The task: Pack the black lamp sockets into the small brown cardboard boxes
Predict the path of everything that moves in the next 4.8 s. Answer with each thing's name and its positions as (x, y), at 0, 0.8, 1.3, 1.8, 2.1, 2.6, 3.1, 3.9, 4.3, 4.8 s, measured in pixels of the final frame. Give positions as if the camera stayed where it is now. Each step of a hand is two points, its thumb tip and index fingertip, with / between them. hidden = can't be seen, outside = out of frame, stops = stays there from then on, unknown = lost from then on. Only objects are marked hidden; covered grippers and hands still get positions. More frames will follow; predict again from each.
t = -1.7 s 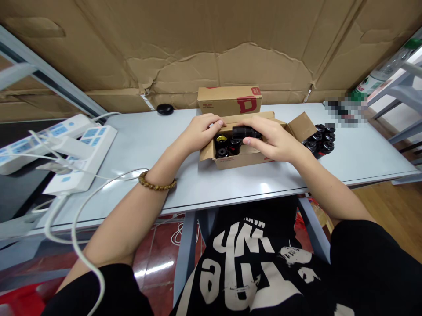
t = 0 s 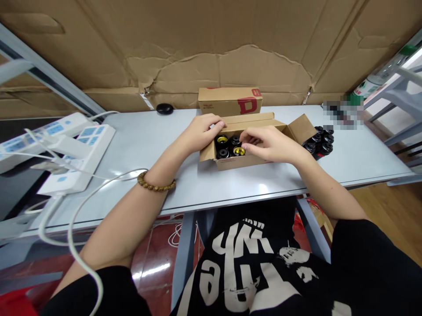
black lamp socket with red button: hidden hidden hidden hidden (281, 110) (279, 108) (263, 123) (256, 129) (255, 130) (255, 132)
right hand: (242, 147)/(242, 148) (289, 151)/(299, 145) unknown

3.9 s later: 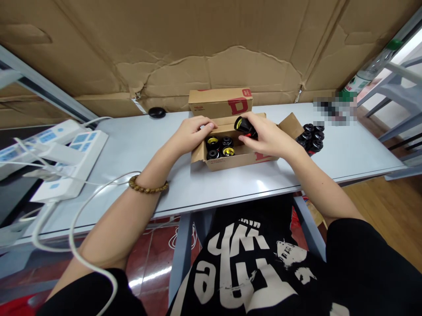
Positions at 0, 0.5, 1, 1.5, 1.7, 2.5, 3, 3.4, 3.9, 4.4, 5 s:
right hand: (240, 138)/(235, 125) (240, 139)/(232, 127) (241, 141)/(234, 130) (241, 137)/(234, 126) (241, 135)/(237, 126) (241, 138)/(232, 126) (244, 142)/(234, 135) (243, 141)/(231, 128) (244, 143)/(235, 133) (242, 142)/(231, 130) (244, 143)/(235, 135)

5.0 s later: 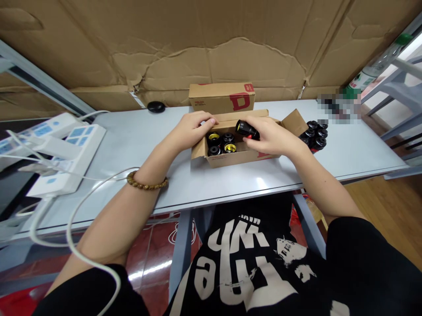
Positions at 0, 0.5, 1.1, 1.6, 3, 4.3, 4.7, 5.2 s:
black lamp socket with red button: (247, 131) (248, 131) (244, 139) (242, 137) stops
black lamp socket with red button: hidden hidden hidden hidden (284, 100) (249, 112) stops
right hand: (246, 139)/(237, 131) (242, 139)/(235, 129) (243, 144)/(242, 136) (245, 144)/(236, 134) (282, 98)/(289, 105) (242, 115)/(237, 109) (241, 125)/(238, 112) (238, 126)/(235, 108)

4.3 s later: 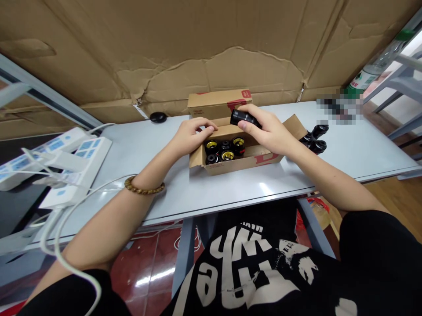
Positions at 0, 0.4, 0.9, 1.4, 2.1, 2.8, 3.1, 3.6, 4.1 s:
black lamp socket with red button: (245, 119) (246, 123) (245, 122) (245, 127) (244, 123) (245, 126) (246, 127) (247, 130) (246, 132)
right hand: (237, 123)/(233, 116) (238, 132)/(235, 120) (235, 134)/(231, 116) (239, 137)/(232, 122) (236, 133)/(231, 120) (237, 137)/(230, 120) (238, 135)/(232, 124) (243, 138)/(235, 128) (239, 140)/(231, 130)

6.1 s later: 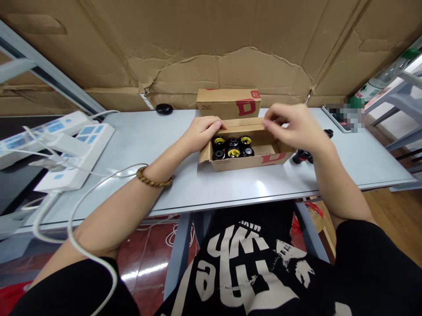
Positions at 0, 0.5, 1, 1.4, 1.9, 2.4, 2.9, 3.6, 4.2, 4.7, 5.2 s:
black lamp socket with red button: hidden hidden hidden (292, 100) (266, 119) (265, 123) (262, 122) (263, 124) stops

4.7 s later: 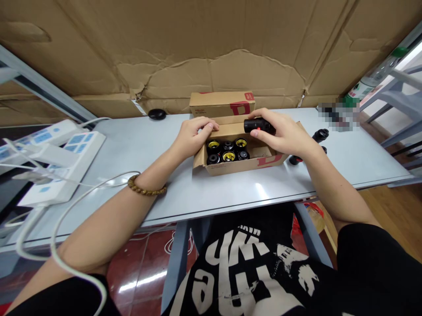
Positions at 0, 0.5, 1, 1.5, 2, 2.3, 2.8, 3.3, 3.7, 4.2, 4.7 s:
black lamp socket with red button: (259, 126) (260, 127) (262, 130) (262, 131) (264, 131) (263, 133) (263, 133) (266, 131) (265, 141) (259, 144) (255, 144)
right hand: (251, 134)/(246, 123) (253, 136)/(247, 124) (254, 134)/(245, 129) (256, 137)/(247, 128) (255, 134)/(247, 128) (256, 137)/(250, 130) (254, 135)/(248, 132) (260, 139)/(261, 127) (260, 148)/(256, 142) (263, 149)/(250, 146) (259, 150)/(247, 143)

